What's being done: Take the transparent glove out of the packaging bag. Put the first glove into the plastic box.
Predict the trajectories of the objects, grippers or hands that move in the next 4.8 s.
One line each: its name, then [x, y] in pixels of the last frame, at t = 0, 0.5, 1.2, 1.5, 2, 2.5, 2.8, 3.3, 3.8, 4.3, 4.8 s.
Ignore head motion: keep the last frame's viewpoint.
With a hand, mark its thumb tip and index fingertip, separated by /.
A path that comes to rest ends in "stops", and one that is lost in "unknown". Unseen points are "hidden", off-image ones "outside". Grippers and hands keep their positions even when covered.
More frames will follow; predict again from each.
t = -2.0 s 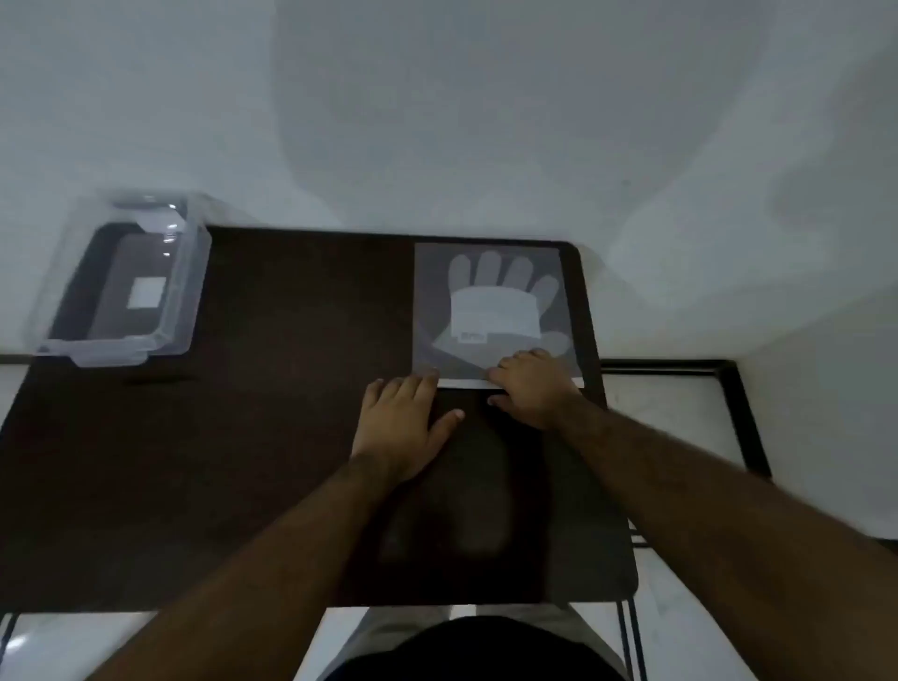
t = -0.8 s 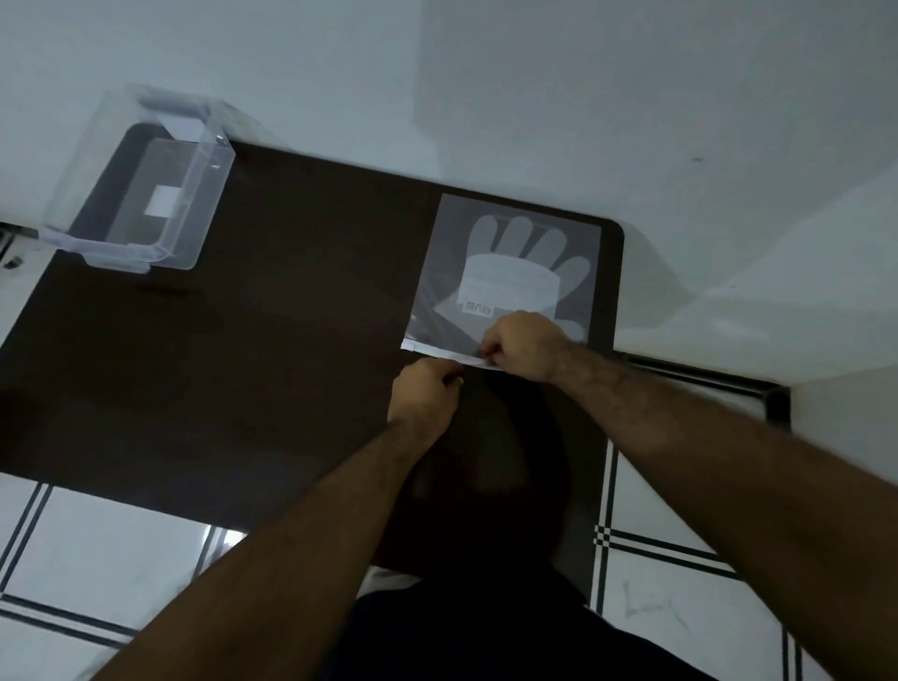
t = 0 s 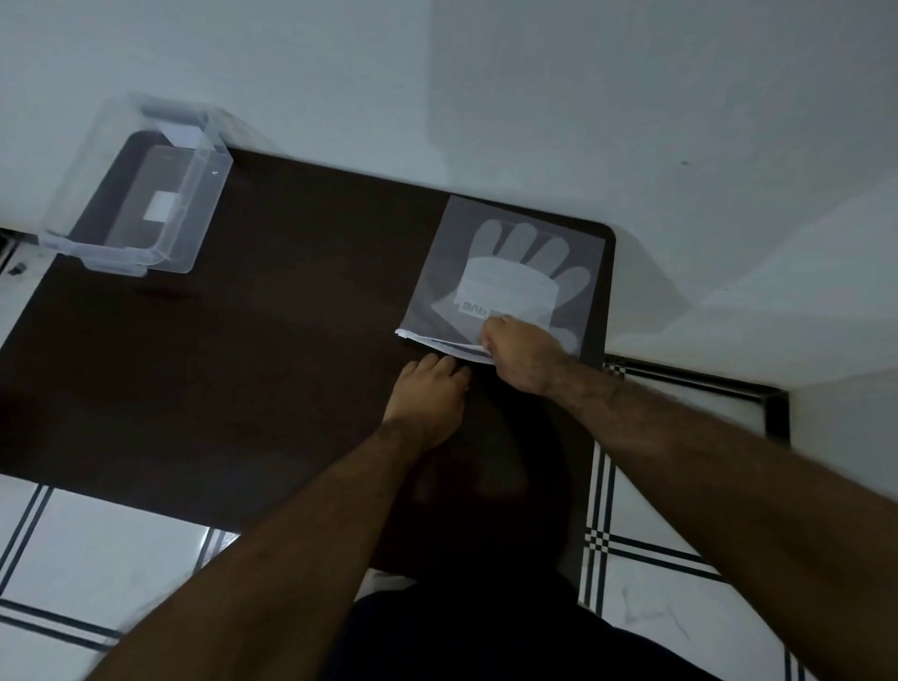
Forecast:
translucent zip packaging bag: [505, 286] [505, 290] [505, 284] [505, 283] [504, 281] [501, 279] [503, 281] [496, 283] [494, 290] [458, 332] [458, 332]
transparent plastic glove: [507, 286] [507, 286] [508, 283] [508, 282] [507, 282] [504, 279] [498, 291] [481, 353] [463, 441] [450, 455] [449, 461]
left hand: [464, 386]/[465, 373] [474, 377]/[476, 364] [472, 341]/[474, 342] [477, 339]/[480, 342] [484, 335]/[480, 345] [477, 331]/[476, 343] [474, 346]/[475, 345] [457, 413]/[458, 414] [449, 527]/[449, 527] [431, 552]/[427, 549] [413, 556]/[414, 538]
right hand: [496, 354]/[488, 348] [489, 350]/[490, 343] [497, 317]/[497, 315] [499, 319]/[499, 319] [498, 317]/[496, 322] [476, 271]/[489, 293] [478, 287]/[488, 290] [480, 300]/[487, 285] [474, 321]/[475, 291] [470, 518]/[473, 498] [462, 520]/[463, 493]

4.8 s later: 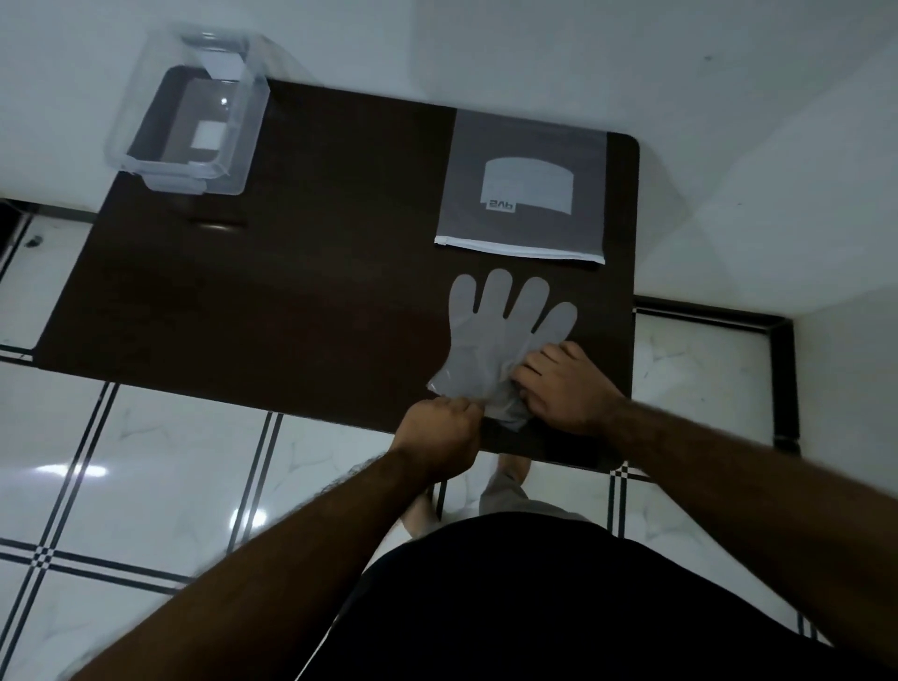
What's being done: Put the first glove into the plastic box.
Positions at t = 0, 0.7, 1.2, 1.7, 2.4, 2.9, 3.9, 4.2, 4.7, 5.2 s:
transparent plastic glove: [501, 347] [506, 345] [508, 340] [509, 342] [505, 354] [544, 341] [610, 241] [555, 238] [394, 203] [181, 135]
transparent plastic glove: hidden hidden hidden hidden [499, 341] [496, 352] [502, 364] stops
left hand: [479, 421]/[476, 412] [398, 390]/[401, 383] [460, 380]/[463, 373] [473, 378]/[478, 374] [466, 379]/[468, 351] [485, 398]/[501, 369] [577, 213]/[593, 130] [523, 176]/[530, 157] [327, 146]/[330, 137] [70, 119]/[90, 140]
right hand: [518, 393]/[515, 376] [436, 379]/[444, 374] [470, 368]/[468, 379] [498, 367]/[489, 375] [534, 355]/[523, 363] [572, 307]/[563, 312] [602, 153]/[594, 169] [528, 128]/[554, 133] [382, 188]/[380, 165] [192, 115]/[208, 110]

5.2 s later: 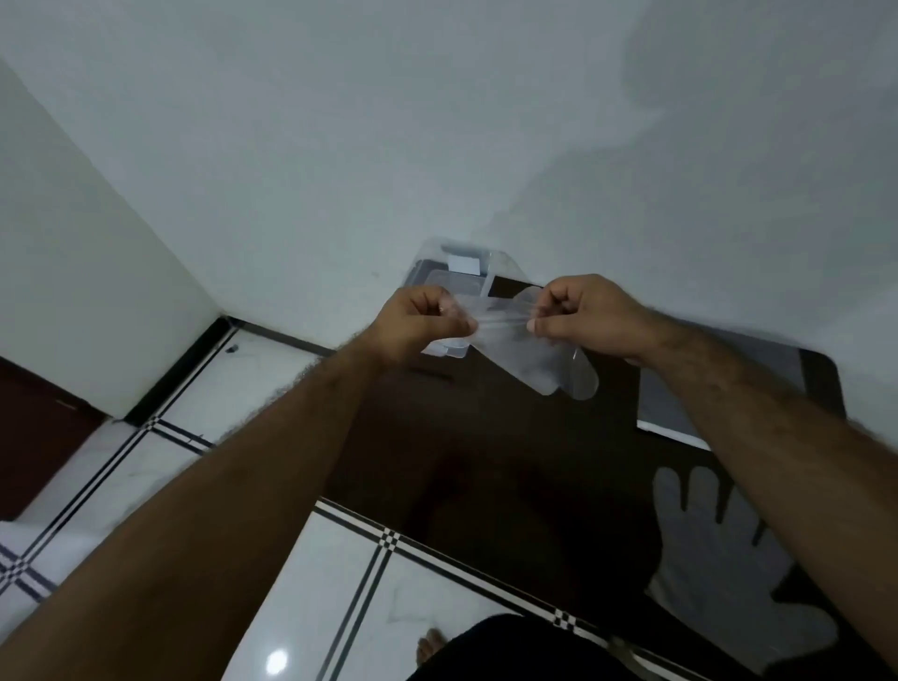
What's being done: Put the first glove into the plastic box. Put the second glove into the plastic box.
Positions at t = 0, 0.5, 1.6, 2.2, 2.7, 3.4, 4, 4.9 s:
transparent plastic glove: [522, 341] [487, 304] [431, 212] [445, 275] [439, 302] [447, 303] [452, 306] [436, 308]
left hand: [472, 331]/[450, 334] [441, 292]/[444, 286] [399, 227]/[404, 225] [413, 302]/[416, 303] [406, 321]/[415, 315] [419, 307]/[423, 302] [423, 301]/[433, 294] [520, 429]/[523, 432]
right hand: [531, 328]/[539, 325] [501, 280]/[504, 271] [451, 240]/[459, 243] [458, 310]/[462, 314] [442, 337]/[450, 332] [445, 337]/[443, 322] [446, 342]/[442, 327] [583, 497]/[584, 482]

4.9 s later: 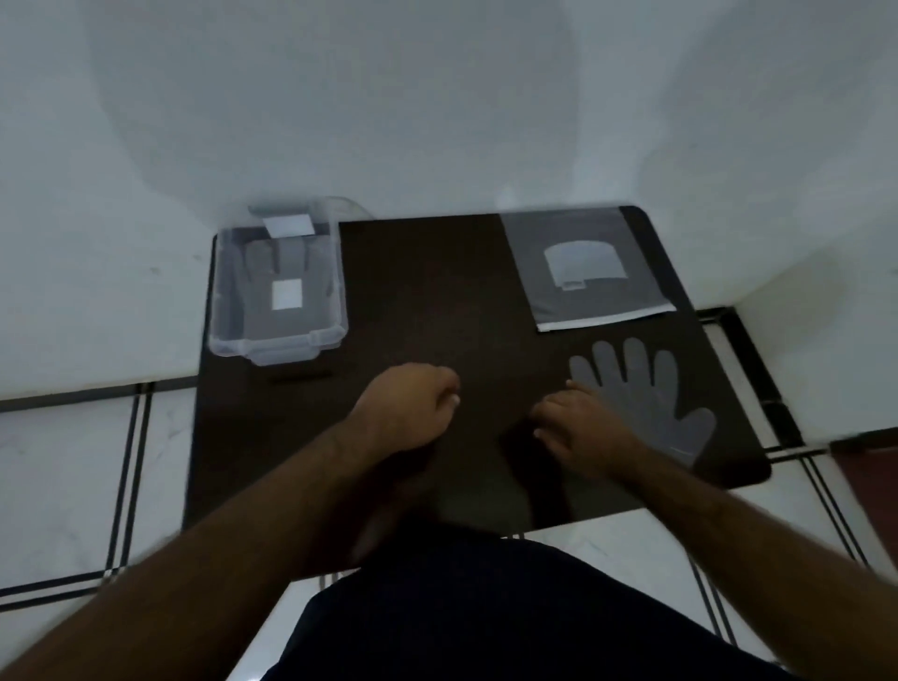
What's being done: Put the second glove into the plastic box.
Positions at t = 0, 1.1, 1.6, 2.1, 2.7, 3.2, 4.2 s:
transparent plastic glove: [644, 407] [591, 424] [534, 366] [371, 289] [284, 193] [298, 211] [324, 299]
left hand: [456, 396]/[458, 396] [636, 485]/[630, 484] [522, 358]/[537, 362] [270, 257]/[274, 265] [140, 116]/[147, 121] [184, 243]/[193, 234] [240, 309]/[243, 305]
right hand: [534, 427]/[526, 411] [678, 482]/[674, 484] [594, 364]/[594, 342] [368, 234]/[364, 225] [240, 112]/[238, 103] [270, 213]/[271, 214] [316, 321]/[307, 317]

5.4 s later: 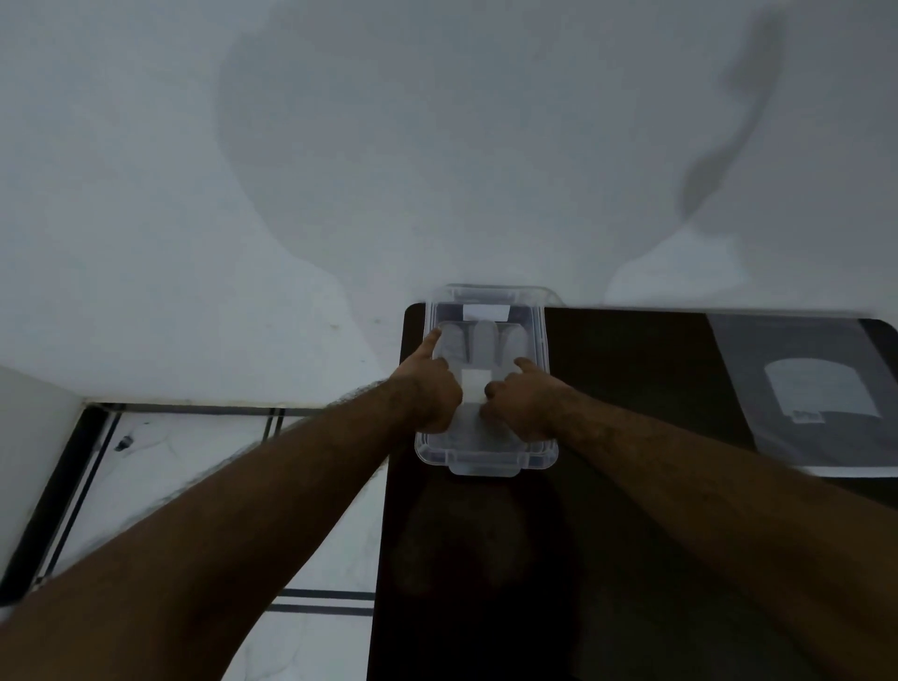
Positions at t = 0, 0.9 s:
left hand: [444, 412]/[436, 405] [457, 374]/[455, 348]

